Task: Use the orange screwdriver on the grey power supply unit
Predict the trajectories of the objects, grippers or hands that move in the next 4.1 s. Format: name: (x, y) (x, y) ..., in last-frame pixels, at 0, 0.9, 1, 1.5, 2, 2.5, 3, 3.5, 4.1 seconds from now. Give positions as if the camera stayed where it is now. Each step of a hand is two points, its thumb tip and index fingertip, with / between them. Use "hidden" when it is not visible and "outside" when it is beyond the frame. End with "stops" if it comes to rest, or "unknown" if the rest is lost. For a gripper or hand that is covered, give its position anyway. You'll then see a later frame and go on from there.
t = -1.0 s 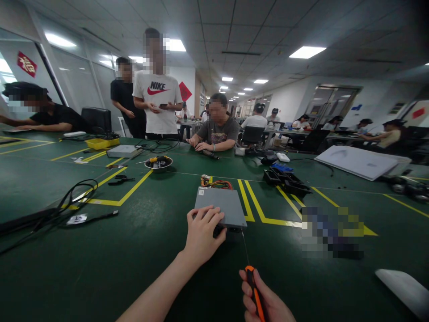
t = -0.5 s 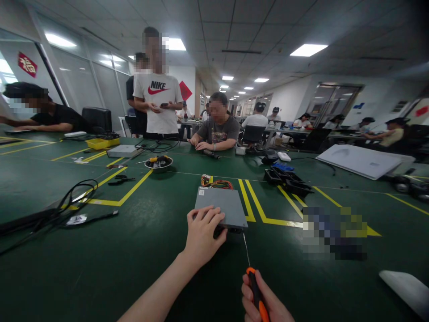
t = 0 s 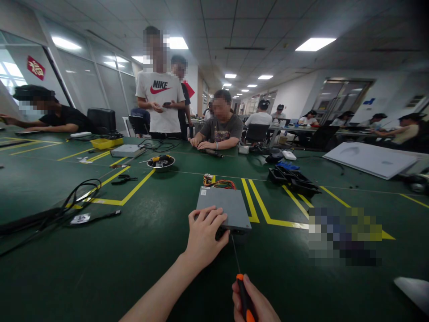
orange and black screwdriver: (241, 284) (240, 281) (240, 280) (236, 279) stops
right hand: (239, 271)/(234, 283) (236, 266)/(232, 284) (233, 268)/(233, 287) (238, 267)/(224, 276) (239, 268)/(224, 278) (239, 267)/(222, 278) (237, 266)/(221, 277) (236, 266)/(222, 278) (237, 266)/(221, 274)

